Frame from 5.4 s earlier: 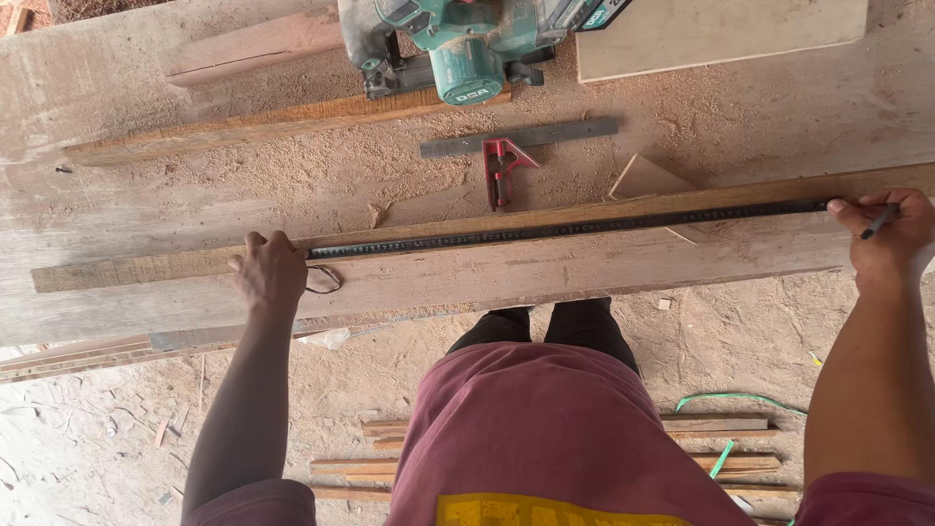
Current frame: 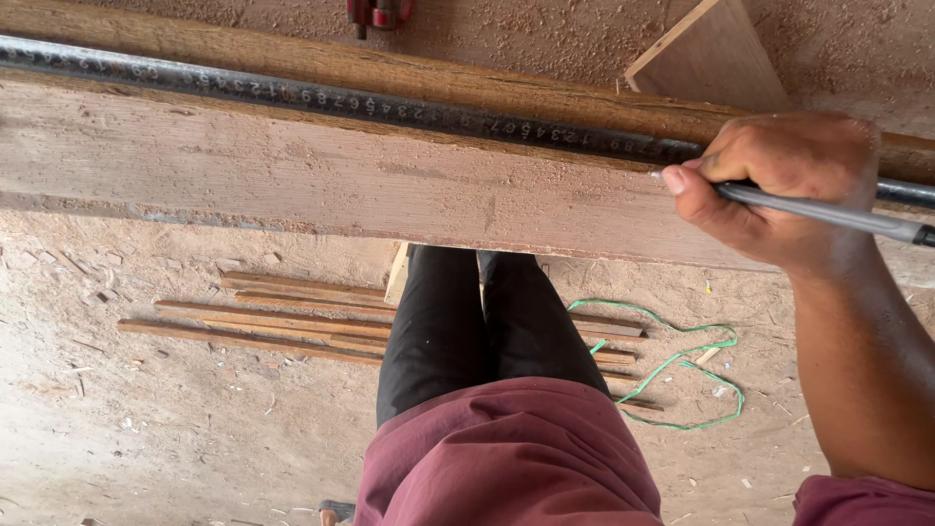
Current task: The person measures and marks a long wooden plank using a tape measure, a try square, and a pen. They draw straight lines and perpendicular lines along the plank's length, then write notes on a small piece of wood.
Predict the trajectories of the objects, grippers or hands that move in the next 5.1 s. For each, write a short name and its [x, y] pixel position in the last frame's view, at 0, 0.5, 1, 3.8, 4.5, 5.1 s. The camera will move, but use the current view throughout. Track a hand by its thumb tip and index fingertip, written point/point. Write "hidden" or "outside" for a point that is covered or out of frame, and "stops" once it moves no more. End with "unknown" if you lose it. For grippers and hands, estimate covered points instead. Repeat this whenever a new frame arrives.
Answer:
orange tape measure: hidden hidden outside hidden [296, 302] [227, 257]
grey pen: [804, 209] [807, 213] [809, 189] [359, 134] [617, 345] [803, 331]
right hand: [666, 173]/[709, 188] [678, 173]/[725, 191] [706, 146]/[738, 171] [290, 88]/[306, 61] [579, 329]/[604, 320] [743, 308]/[849, 287]

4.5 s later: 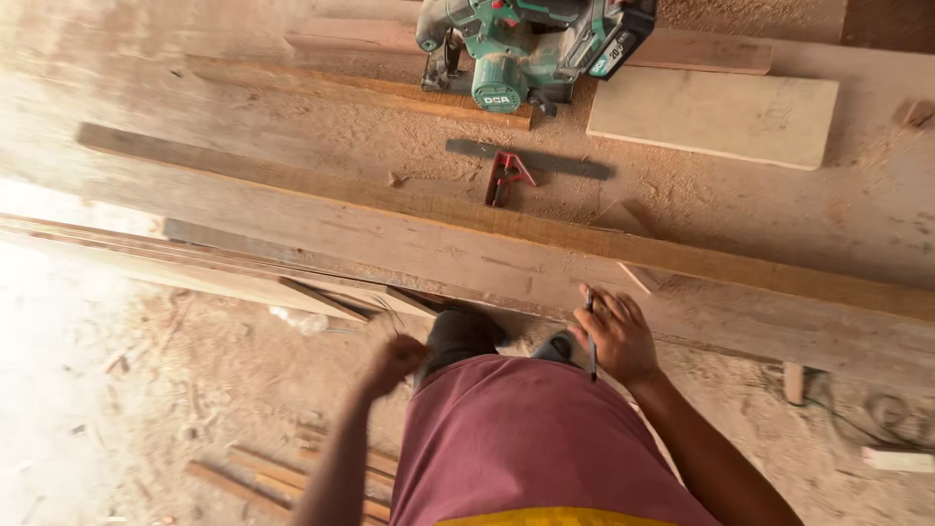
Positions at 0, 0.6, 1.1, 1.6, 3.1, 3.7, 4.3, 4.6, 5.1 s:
orange tape measure: [406, 354] [403, 289] [377, 134] [363, 146] stops
grey pen: [592, 336] [665, 304] [686, 287] [666, 284] [583, 295] [584, 314] [574, 322] [644, 310] [655, 252]
try square with red head and steel blade: [519, 167] [519, 167] [519, 167] [519, 167] [580, 276] stops
left hand: [428, 353]/[433, 346] [403, 275]/[414, 257] [430, 126]/[406, 115] [428, 150]/[415, 145] [558, 264]/[588, 232] [559, 284]/[597, 245] [559, 282]/[590, 250] [557, 275]/[594, 249] [554, 279]/[582, 254]
right hand: [571, 328]/[582, 316] [638, 296]/[667, 274] [666, 277]/[685, 256] [646, 271]/[672, 249] [575, 277]/[576, 275] [576, 293]/[593, 281] [562, 309]/[589, 292] [634, 280]/[632, 267] [630, 230]/[630, 241]

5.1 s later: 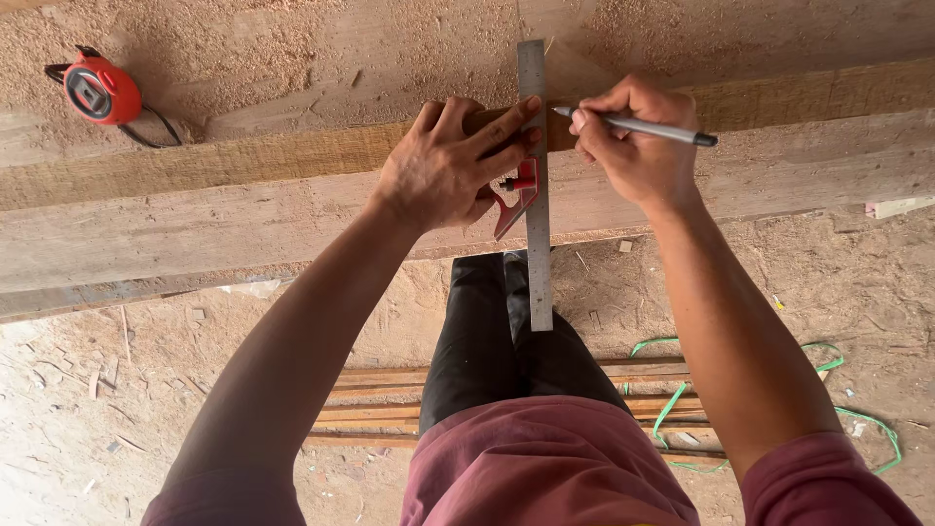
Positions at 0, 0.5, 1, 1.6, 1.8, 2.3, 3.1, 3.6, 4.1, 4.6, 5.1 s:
grey pen: [637, 126] [631, 125] [621, 131] [615, 172] [622, 170] [631, 139] [615, 125] [437, 135] stops
try square with red head and steel blade: [532, 186] [529, 186] [529, 186] [531, 185] [531, 186] [517, 186] [281, 208] [303, 208] [311, 202] [315, 199] [321, 198]
left hand: [493, 203]/[523, 156] [487, 190]/[520, 154] [490, 195]/[525, 147] [484, 193]/[530, 143] [488, 193]/[531, 141] [486, 169]/[526, 134] [223, 203]/[242, 159] [264, 213]/[263, 164] [273, 221]/[281, 161] [270, 219]/[284, 162] [274, 205]/[296, 159]
right hand: [588, 98]/[592, 116] [579, 105]/[588, 123] [567, 108]/[580, 118] [566, 141]/[585, 155] [569, 146]/[585, 156] [569, 143]/[598, 104] [546, 150]/[597, 105] [385, 131]/[421, 107] [383, 132]/[431, 112] [387, 130]/[429, 113] [391, 134]/[434, 110]

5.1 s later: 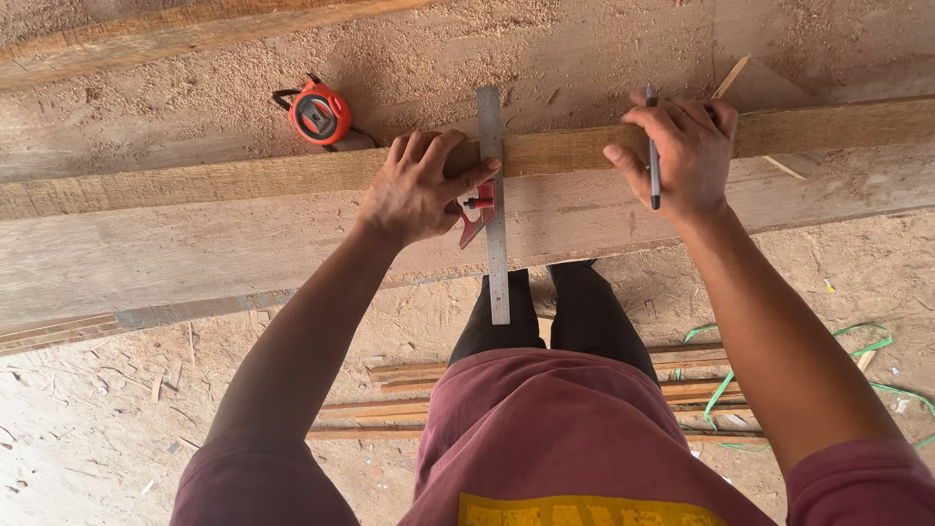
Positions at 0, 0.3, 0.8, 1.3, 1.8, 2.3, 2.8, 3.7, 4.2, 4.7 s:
grey pen: [653, 148] [623, 200] [554, 174] [549, 178] [548, 223] [642, 186] [664, 192] outside outside outside
try square with red head and steel blade: [491, 205] [493, 205] [495, 205] [496, 205] [496, 205] [492, 217] [440, 239] outside [661, 20] [661, 20]
long narrow wooden plank: [584, 148] [584, 148] [584, 148] [584, 148] [584, 148] [584, 148] [584, 148] [584, 148] outside [892, 153]
left hand: [458, 213]/[502, 171] [454, 211]/[499, 169] [455, 211]/[498, 169] [452, 211]/[497, 168] [454, 211]/[497, 168] [453, 216]/[491, 165] [397, 235]/[362, 178] outside [920, 130]/[928, 74] [660, 117]/[610, 81]
right hand: [612, 147]/[636, 123] [576, 149]/[563, 151] [514, 156]/[528, 151] [509, 158]/[522, 153] [510, 198]/[523, 202] [608, 191]/[628, 150] [626, 193]/[645, 148] outside outside outside

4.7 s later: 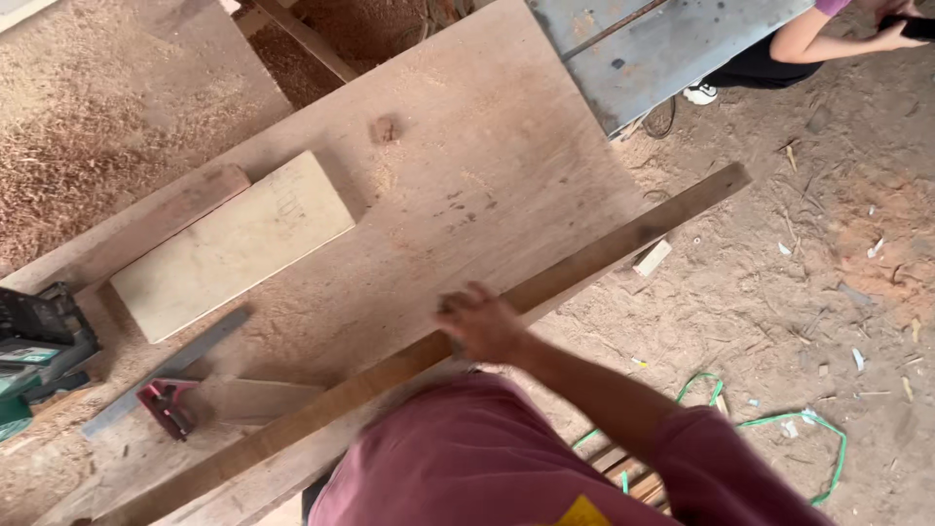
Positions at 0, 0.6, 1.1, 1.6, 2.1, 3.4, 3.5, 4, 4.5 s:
grey pen: [451, 336] [387, 357] [521, 296] [512, 286] [515, 278] [515, 277] [514, 279] [515, 283] [556, 278]
long narrow wooden plank: [343, 397] [286, 400] [224, 439] [188, 463] [119, 510] [213, 445] [222, 438] [233, 432] [277, 406]
left hand: [169, 453]/[120, 450] [287, 422]/[259, 397] [327, 409]/[296, 376] [347, 429]/[293, 399] [291, 439]/[237, 449] [277, 424]/[181, 474] [277, 425]/[180, 472] [273, 419]/[177, 465] [279, 418]/[186, 459]
right hand: [445, 367]/[428, 316] [379, 360]/[355, 335] [488, 303]/[515, 263] [463, 292]/[517, 248] [467, 293]/[524, 251] [464, 293]/[521, 246] [467, 294]/[523, 246] [465, 293]/[519, 248] [529, 268]/[558, 245]

